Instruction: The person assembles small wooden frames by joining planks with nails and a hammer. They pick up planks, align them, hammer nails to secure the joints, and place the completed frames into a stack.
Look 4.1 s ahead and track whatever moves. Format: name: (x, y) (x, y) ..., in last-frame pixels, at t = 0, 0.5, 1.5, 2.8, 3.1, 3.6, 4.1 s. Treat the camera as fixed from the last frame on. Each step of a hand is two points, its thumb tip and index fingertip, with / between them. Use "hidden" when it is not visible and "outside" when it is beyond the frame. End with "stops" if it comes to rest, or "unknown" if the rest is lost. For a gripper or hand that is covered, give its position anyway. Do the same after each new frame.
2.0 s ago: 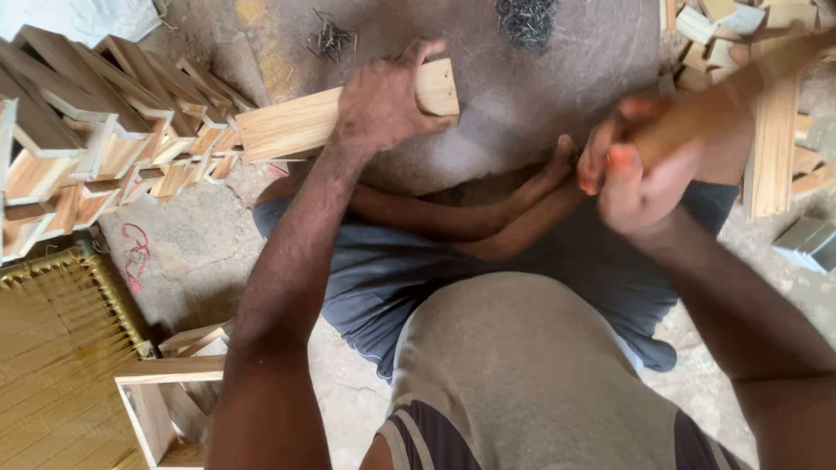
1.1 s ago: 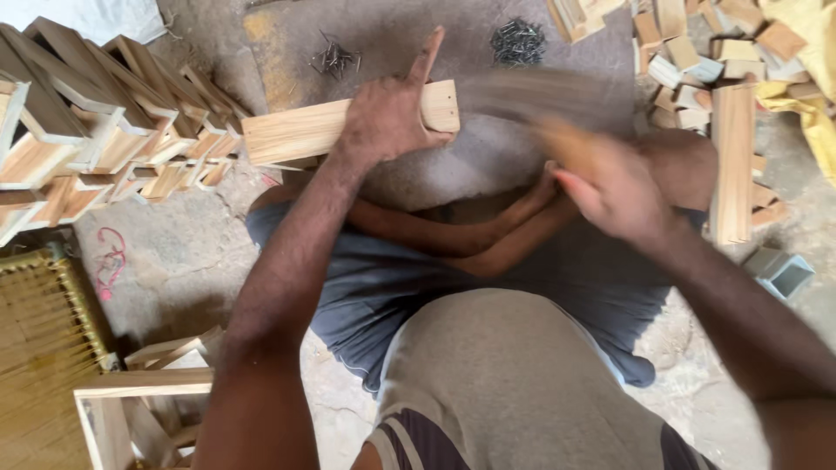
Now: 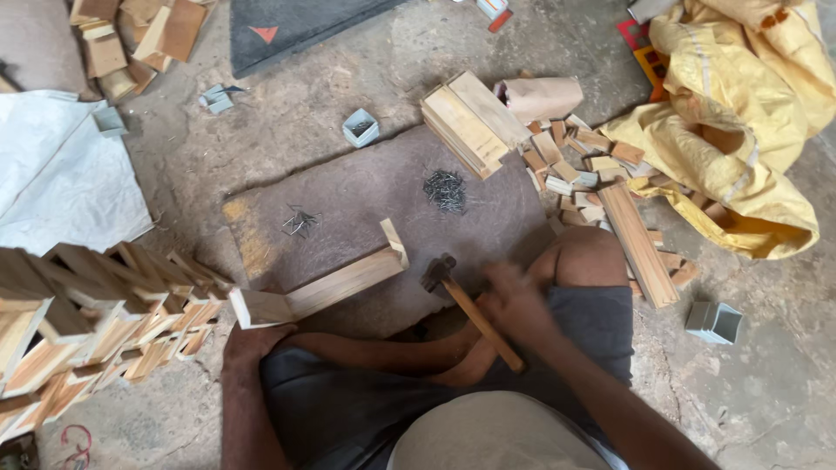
wooden-handled hammer: (470, 311) (470, 311) (470, 311) (468, 297) (476, 294) (476, 294) (548, 319)
wooden frame: (337, 286) (338, 280) (338, 280) (354, 277) (366, 269) (367, 268) (365, 279)
long wooden plank: (637, 244) (631, 243) (616, 168) (317, 261) (321, 262) (322, 262) (330, 268)
left hand: (294, 327)/(276, 295) (300, 326)/(278, 291) (235, 349)/(225, 345) (403, 254)/(376, 200) (402, 246)/(377, 207) (399, 252)/(378, 210) (412, 248)/(388, 213)
right hand: (492, 295)/(497, 268) (625, 278)/(653, 257) (620, 234)/(587, 212) (466, 302)/(465, 282) (462, 302)/(460, 279) (456, 308)/(453, 282) (413, 246)/(413, 219)

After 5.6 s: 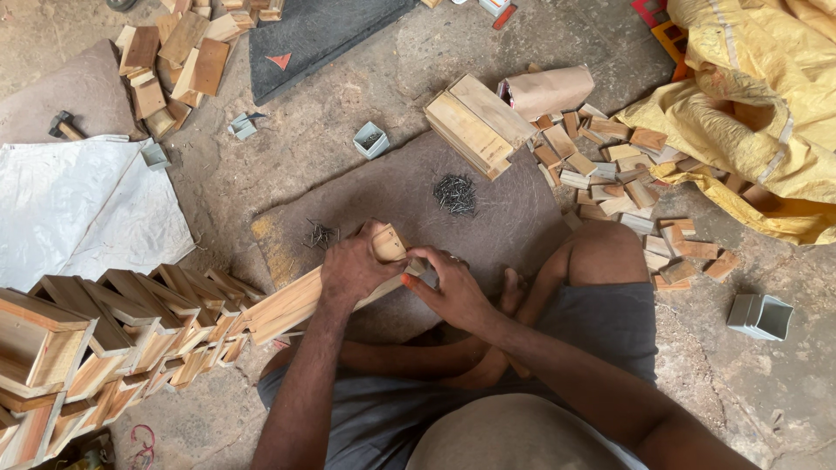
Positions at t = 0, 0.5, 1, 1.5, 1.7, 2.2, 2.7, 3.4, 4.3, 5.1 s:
wooden-handled hammer: (512, 360) (512, 360) (512, 360) (512, 360) (512, 360) (512, 360) (473, 310) (473, 307) (495, 240) (420, 238)
long wooden plank: (321, 287) (321, 283) (321, 283) (322, 284) (321, 283) (323, 282) (322, 282) (320, 275) (323, 278) (319, 270)
left hand: (409, 265)/(381, 229) (405, 260)/(380, 228) (409, 264)/(381, 232) (408, 264)/(382, 228) (406, 264)/(381, 227) (410, 263)/(381, 224) (411, 261)/(382, 225) (410, 257)/(380, 221) (415, 259)/(361, 190) (404, 257)/(357, 189)
right hand: (403, 280)/(410, 253) (389, 249)/(394, 226) (389, 263)/(400, 232) (397, 266)/(404, 240) (406, 267)/(412, 247) (422, 260)/(419, 254) (466, 330)/(464, 281) (473, 319)/(482, 292) (502, 258)/(498, 227) (488, 273)/(487, 251)

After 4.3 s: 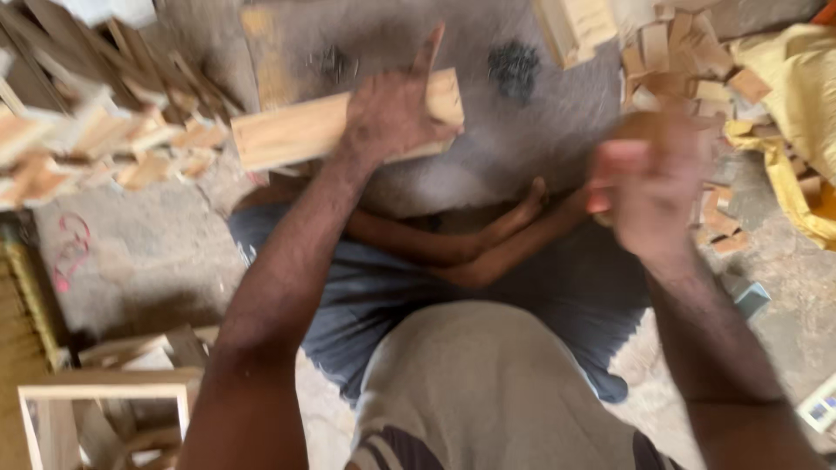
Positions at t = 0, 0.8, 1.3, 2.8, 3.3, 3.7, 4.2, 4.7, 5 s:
wooden-handled hammer: (647, 131) (521, 100) (574, 93) (564, 178) (567, 172) (604, 150) (571, 173) (554, 154) (554, 149)
wooden frame: (392, 153) (397, 142) (389, 151) (406, 164) (411, 158) (415, 157) (420, 160) (424, 154) (429, 152)
left hand: (461, 132)/(427, 14) (448, 127)/(420, 12) (455, 124)/(434, 19) (446, 147)/(436, 79) (446, 144)/(436, 79) (448, 143)/(438, 83) (452, 149)/(434, 71) (441, 138)/(434, 84) (443, 137)/(432, 86)
right hand: (597, 160)/(605, 120) (557, 174)/(566, 147) (578, 167)/(580, 157) (516, 220)/(521, 219) (517, 223)/(521, 210) (520, 215)/(519, 203) (516, 208)/(520, 199) (493, 216)/(494, 205) (500, 215)/(499, 200)

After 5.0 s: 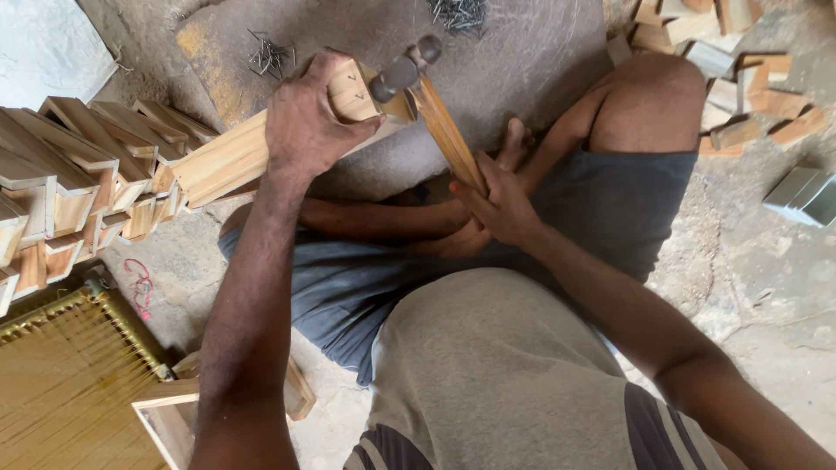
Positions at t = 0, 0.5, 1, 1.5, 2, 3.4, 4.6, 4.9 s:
wooden-handled hammer: (440, 127) (449, 115) (429, 122) (422, 113) (454, 90) (402, 97) (404, 264) (404, 264)
wooden frame: (366, 138) (363, 135) (350, 137) (343, 137) (358, 137) (314, 165) (270, 164) (270, 152)
left hand: (377, 118)/(347, 68) (379, 111)/(349, 61) (383, 104)/(352, 58) (383, 106)/(349, 58) (382, 109)/(337, 19) (383, 115)/outside (381, 119)/(377, 93) (381, 116)/(377, 86)
right hand: (455, 186)/(455, 169) (461, 180)/(456, 167) (482, 164)/(488, 132) (490, 164)/(502, 147) (469, 165)/(475, 146) (496, 138)/(507, 117) (471, 152)/(503, 91) (492, 189)/(656, 8)

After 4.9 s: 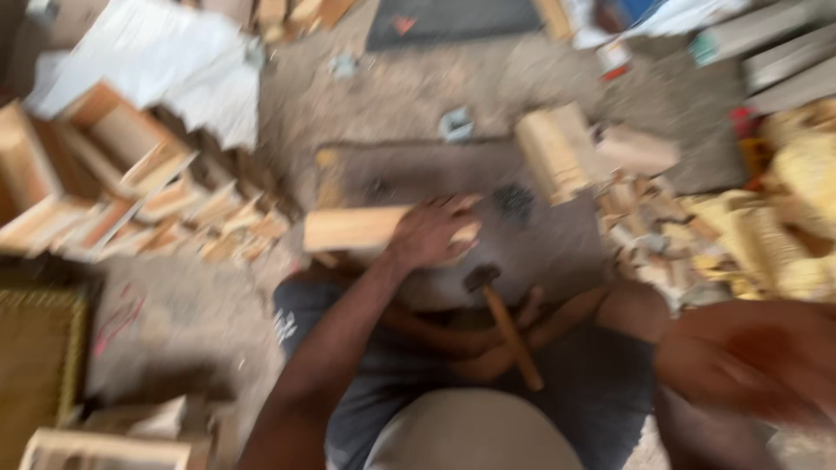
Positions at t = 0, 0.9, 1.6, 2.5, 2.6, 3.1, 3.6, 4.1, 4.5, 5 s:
wooden frame: (379, 242) (383, 243) (380, 240) (481, 257) (477, 260) (434, 274) (415, 284) (354, 251) (370, 286) (370, 259)
long wooden plank: (387, 228) (387, 227) (391, 223) (481, 173) (483, 168) (421, 183) (407, 205) (300, 175) (329, 215) (330, 183)
left hand: (470, 247)/(473, 229) (469, 247)/(477, 225) (478, 246)/(481, 218) (395, 209)/(386, 168) (400, 243)/(373, 193) (393, 299)/(373, 261) (384, 325)/(349, 279) (344, 310)/(298, 274) (348, 300)/(308, 263) (352, 317)/(300, 281)
right hand: (606, 288)/(708, 226) (447, 270)/(470, 206) (488, 249)/(494, 218) (537, 288)/(539, 274) (537, 285)/(540, 268) (613, 238)/(713, 197) (561, 240)/(588, 212) (509, 267)/(512, 250) (496, 300)/(491, 279) (632, 214)/(634, 195)

